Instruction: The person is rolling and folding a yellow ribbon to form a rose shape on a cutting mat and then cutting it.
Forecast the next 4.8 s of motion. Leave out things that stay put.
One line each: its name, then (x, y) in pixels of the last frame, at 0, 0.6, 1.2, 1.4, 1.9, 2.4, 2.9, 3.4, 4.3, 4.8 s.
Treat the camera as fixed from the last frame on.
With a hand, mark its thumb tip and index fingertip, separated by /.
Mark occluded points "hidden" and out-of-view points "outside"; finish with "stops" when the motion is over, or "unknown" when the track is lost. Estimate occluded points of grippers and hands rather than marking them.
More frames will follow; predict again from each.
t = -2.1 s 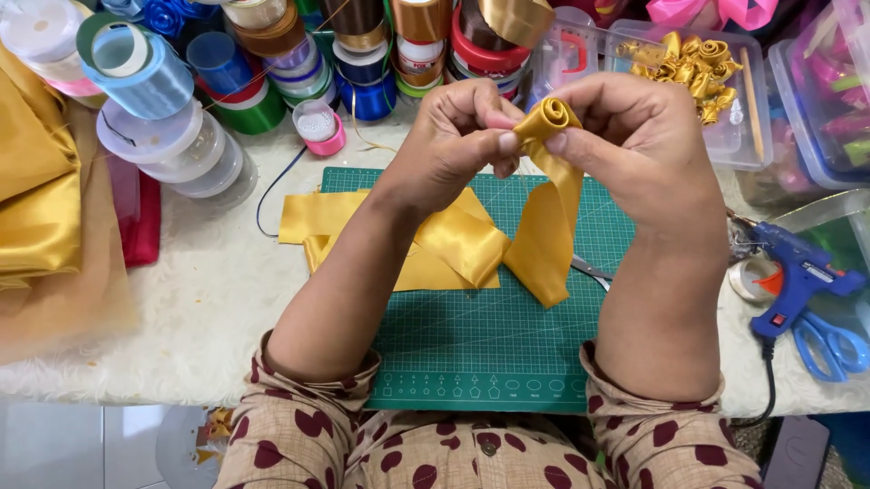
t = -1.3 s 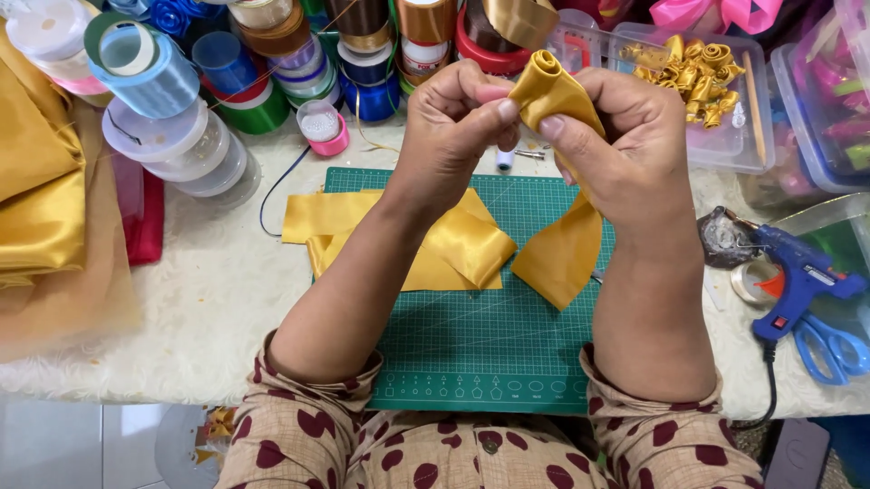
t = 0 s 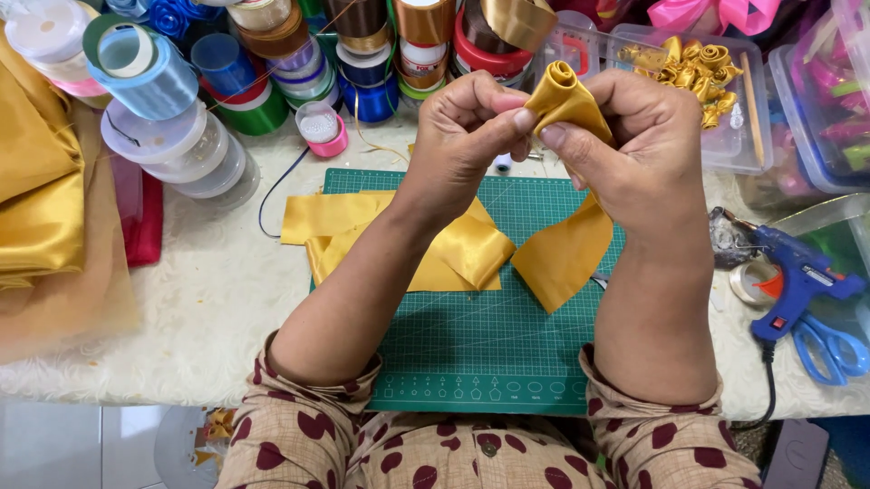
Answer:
yellow satin ribbon rolled into a rose: (571, 120) (573, 119) (575, 112) (572, 111) (568, 108) (558, 106) (559, 109) (562, 109) (555, 105) (554, 104)
right hand: (542, 125)/(550, 123) (539, 120)/(555, 106) (536, 102)/(544, 103) (536, 102)/(544, 96) (539, 100)/(578, 71) (523, 99)/(560, 78) (528, 105)/(550, 51) (522, 113)/(552, 43) (534, 99)/(545, 96) (538, 97)/(548, 98)

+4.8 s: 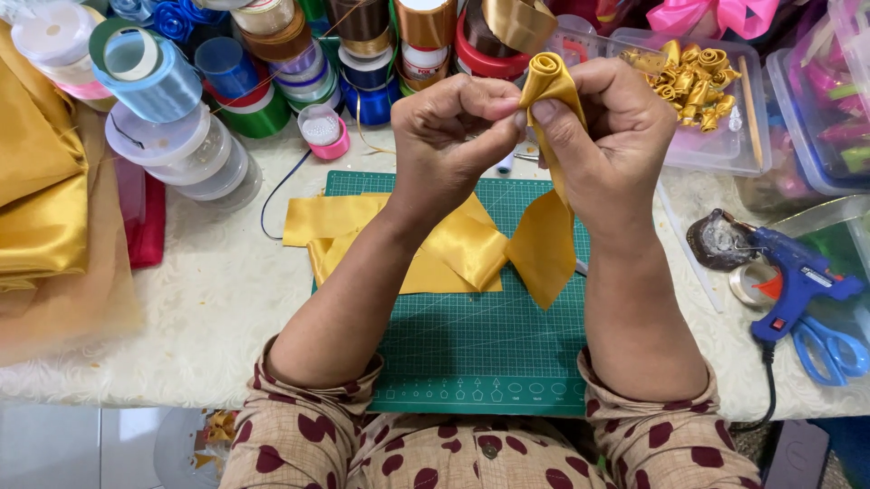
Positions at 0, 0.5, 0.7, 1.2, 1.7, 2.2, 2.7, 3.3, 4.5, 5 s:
yellow satin ribbon rolled into a rose: (555, 106) (550, 118) (551, 118) (551, 123) (555, 141) (567, 141) (565, 161) (563, 150) (565, 98) (562, 105)
left hand: (525, 118)/(518, 113) (528, 134)/(509, 138) (527, 135)/(510, 138) (526, 143)/(509, 143) (536, 160)/(522, 160) (523, 140)/(536, 143) (534, 167)/(539, 174) (538, 153)/(534, 169) (537, 110)/(533, 104) (535, 106)/(530, 100)
right hand: (539, 99)/(548, 100) (537, 116)/(549, 112) (537, 117)/(549, 112) (533, 123)/(562, 85) (542, 142)/(528, 86) (553, 134)/(554, 126) (542, 164)/(546, 151) (540, 154)/(542, 133) (558, 92)/(557, 96) (542, 111)/(549, 91)

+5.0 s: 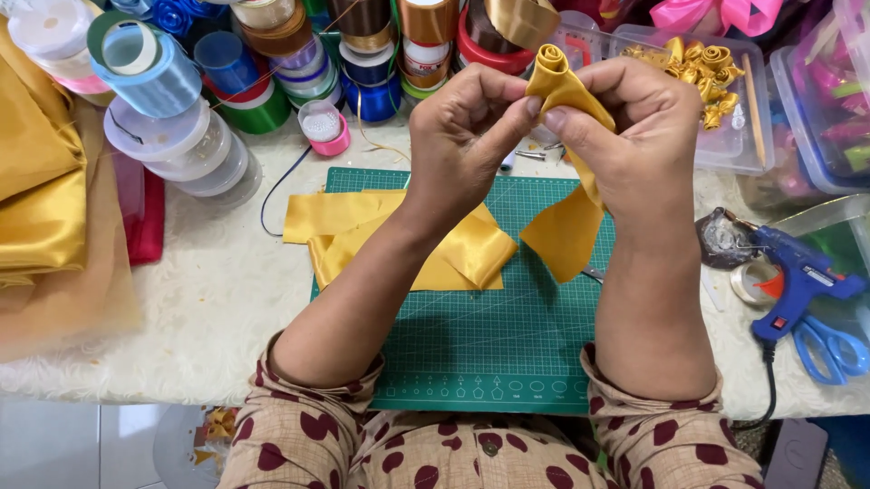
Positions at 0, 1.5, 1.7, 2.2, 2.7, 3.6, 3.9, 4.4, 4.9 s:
yellow satin ribbon rolled into a rose: (565, 103) (563, 125) (564, 122) (564, 128) (563, 120) (555, 110) (547, 122) (576, 142) (536, 144)
left hand: (538, 104)/(533, 98) (526, 141)/(526, 137) (525, 142)/(522, 134) (533, 138)/(519, 133) (532, 125)/(516, 126) (532, 123)/(511, 123) (520, 105)/(503, 106) (535, 133)/(521, 129) (519, 117)/(502, 115)
right hand: (545, 109)/(552, 89) (535, 128)/(548, 110) (537, 126)/(554, 112) (538, 133)/(543, 106) (530, 119)/(550, 68) (540, 101)/(553, 73) (539, 100)/(546, 91) (564, 116)/(555, 100) (545, 117)/(539, 73)

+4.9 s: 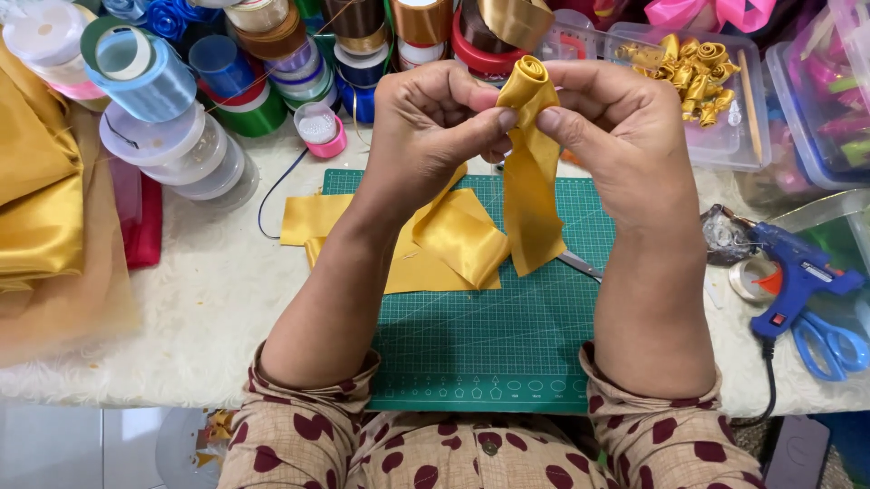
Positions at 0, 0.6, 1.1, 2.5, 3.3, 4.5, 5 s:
yellow satin ribbon rolled into a rose: (530, 143) (555, 134) (569, 160) (540, 96) (518, 87) (522, 150) (537, 101)
left hand: (512, 116)/(495, 114) (523, 126)/(504, 122) (535, 155)/(525, 144) (525, 106)/(512, 109) (512, 95)/(501, 96) (517, 127)/(507, 121) (521, 101)/(515, 100)
right hand: (538, 115)/(532, 72) (548, 101)/(542, 89) (563, 114)/(540, 117) (552, 85)/(557, 101) (532, 91)/(527, 90) (524, 125)/(543, 114) (544, 105)/(545, 116)

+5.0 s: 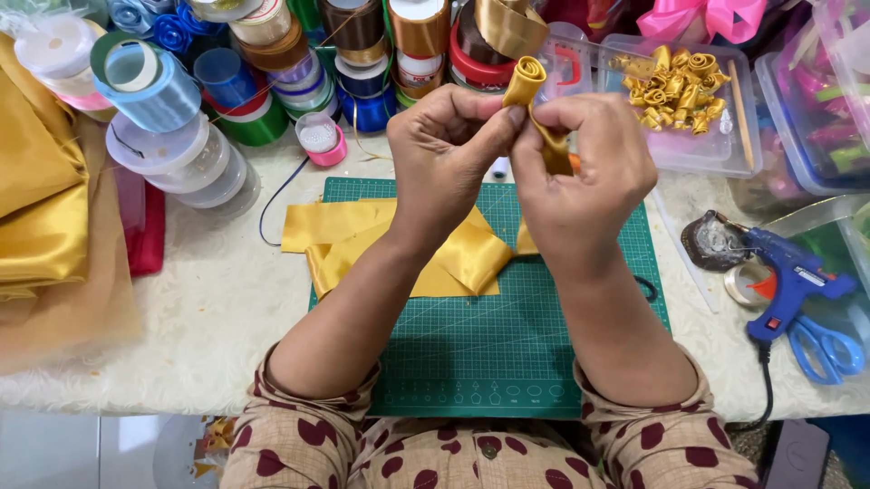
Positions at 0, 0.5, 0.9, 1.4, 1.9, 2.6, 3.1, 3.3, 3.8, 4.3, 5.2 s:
yellow satin ribbon rolled into a rose: (533, 111) (508, 183) (505, 208) (495, 196) (490, 169) (493, 170) (515, 166) (513, 170) (516, 171) (508, 169) (531, 130)
left hand: (517, 112)/(511, 111) (525, 134)/(517, 130) (529, 169)/(520, 164) (512, 166)/(512, 157) (513, 131)/(519, 138) (531, 157)/(533, 146) (531, 160)/(535, 152) (532, 167)/(534, 154) (531, 171)/(533, 161) (532, 160)/(534, 148) (531, 137)/(528, 125)
right hand: (540, 115)/(540, 126) (537, 128)/(546, 138) (531, 169)/(549, 80) (522, 154)/(517, 148) (528, 141)/(524, 133) (537, 144)/(530, 129) (558, 155)/(538, 147) (555, 168)/(543, 158) (551, 164)/(545, 160) (592, 120)/(568, 118) (538, 126)/(541, 106)

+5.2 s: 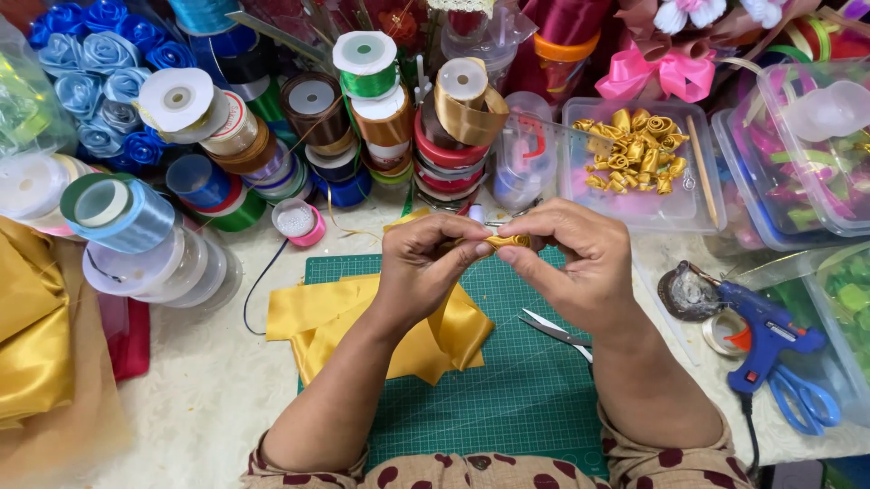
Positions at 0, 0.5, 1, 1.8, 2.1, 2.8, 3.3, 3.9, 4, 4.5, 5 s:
yellow satin ribbon rolled into a rose: (492, 244) (493, 242) (359, 257) (357, 300) (364, 269) (417, 250) (424, 253) (437, 265) (438, 263) (435, 252) (415, 242)
sewing needle with thread: hidden hidden hidden hidden hidden (427, 213) (434, 222) (457, 242) (452, 246) (478, 240) (674, 274)
left hand: (494, 245)/(489, 235) (493, 246)/(491, 237) (344, 221)/(338, 211) (350, 274)/(354, 268) (340, 214)/(349, 214) (412, 208)/(421, 200) (423, 212)/(432, 206) (445, 232)/(450, 227) (445, 230)/(451, 222) (452, 212)/(452, 205) (408, 198)/(413, 193)
right hand: (496, 247)/(497, 231) (501, 240)/(501, 232) (519, 197)/(518, 181) (403, 101)/(399, 112) (404, 106)/(405, 110) (440, 218)/(428, 206) (451, 228)/(436, 218) (444, 256)/(457, 245) (447, 244)/(458, 237) (490, 238)/(481, 234) (659, 289)/(696, 244)

